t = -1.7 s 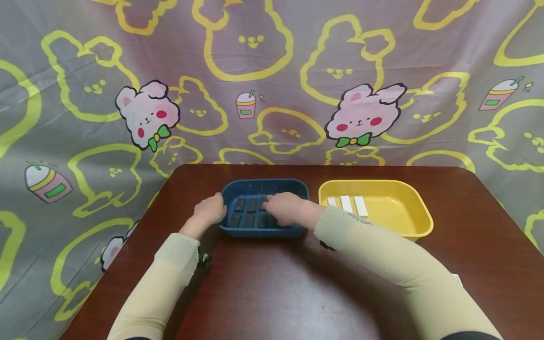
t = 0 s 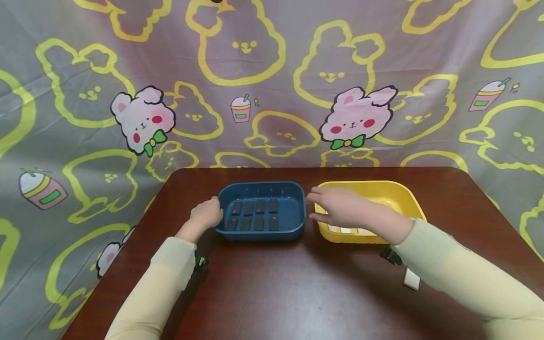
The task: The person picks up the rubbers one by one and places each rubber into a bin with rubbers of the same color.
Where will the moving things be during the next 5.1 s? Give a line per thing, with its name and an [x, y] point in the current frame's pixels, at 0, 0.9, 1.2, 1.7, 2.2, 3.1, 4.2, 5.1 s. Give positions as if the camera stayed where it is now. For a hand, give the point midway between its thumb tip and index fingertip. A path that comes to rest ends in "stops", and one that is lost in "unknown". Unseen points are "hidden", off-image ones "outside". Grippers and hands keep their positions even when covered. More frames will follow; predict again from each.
white rubber eraser: [411, 279] [411, 279] [411, 279] [410, 276] [410, 277] [411, 258] [369, 196] hidden
left hand: [217, 206] [217, 206] [217, 206] [217, 206] [217, 206] [220, 207] [309, 222] [330, 234]
right hand: [309, 215] [401, 235] [408, 269] [406, 279] [408, 281] [407, 263] [367, 201] unknown

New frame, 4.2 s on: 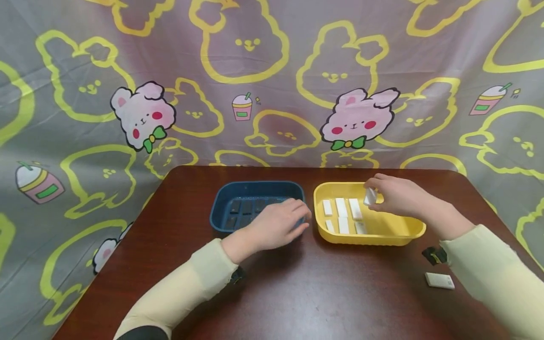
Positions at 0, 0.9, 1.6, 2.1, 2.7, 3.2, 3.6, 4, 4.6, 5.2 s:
white rubber eraser: [439, 280] [439, 280] [439, 280] [439, 280] [439, 280] [434, 278] [431, 276] [430, 275] [447, 258] [436, 218]
left hand: [309, 223] [330, 234] stops

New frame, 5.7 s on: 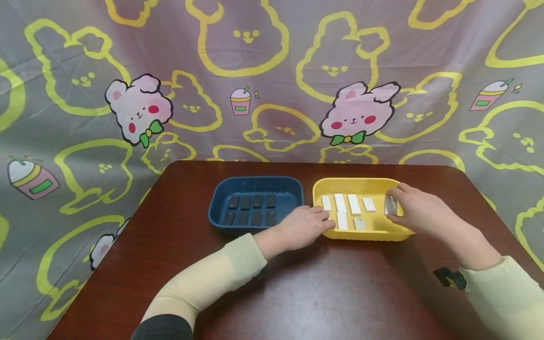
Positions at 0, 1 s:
white rubber eraser: [391, 205] [373, 220]
right hand: [389, 210] [373, 222]

